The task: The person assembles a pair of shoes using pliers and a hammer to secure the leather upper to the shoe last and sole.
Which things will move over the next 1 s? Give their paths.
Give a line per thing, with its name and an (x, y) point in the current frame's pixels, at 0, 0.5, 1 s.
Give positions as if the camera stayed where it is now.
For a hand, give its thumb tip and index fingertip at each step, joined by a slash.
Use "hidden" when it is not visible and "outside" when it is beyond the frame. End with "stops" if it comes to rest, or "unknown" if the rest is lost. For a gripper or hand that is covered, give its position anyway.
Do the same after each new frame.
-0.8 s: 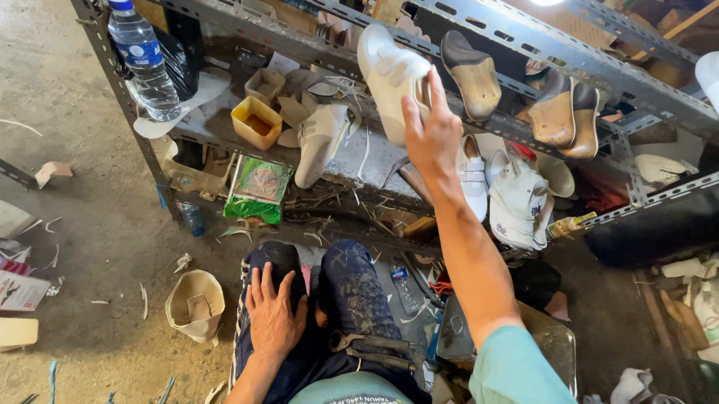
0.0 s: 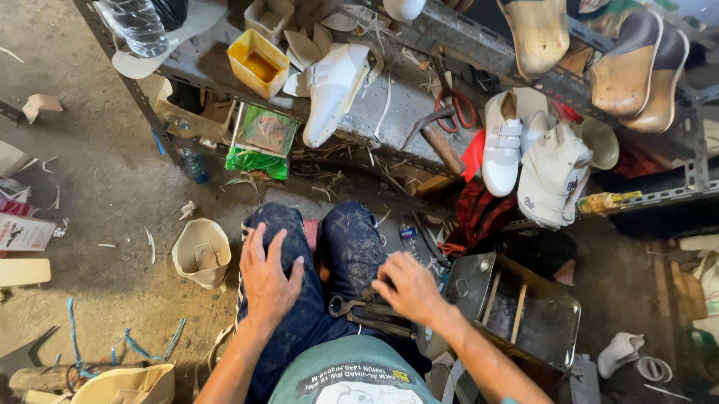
white shoe upper on a last with loose edges: (335, 90) (335, 90) (319, 117)
dark metal lasting pliers: (368, 315) (408, 326) (400, 304)
left hand: (298, 264)/(285, 237) (306, 170)/(292, 140) (357, 91)/(332, 72)
right hand: (376, 285)/(385, 278) (430, 323)/(400, 321) (397, 309)/(388, 323)

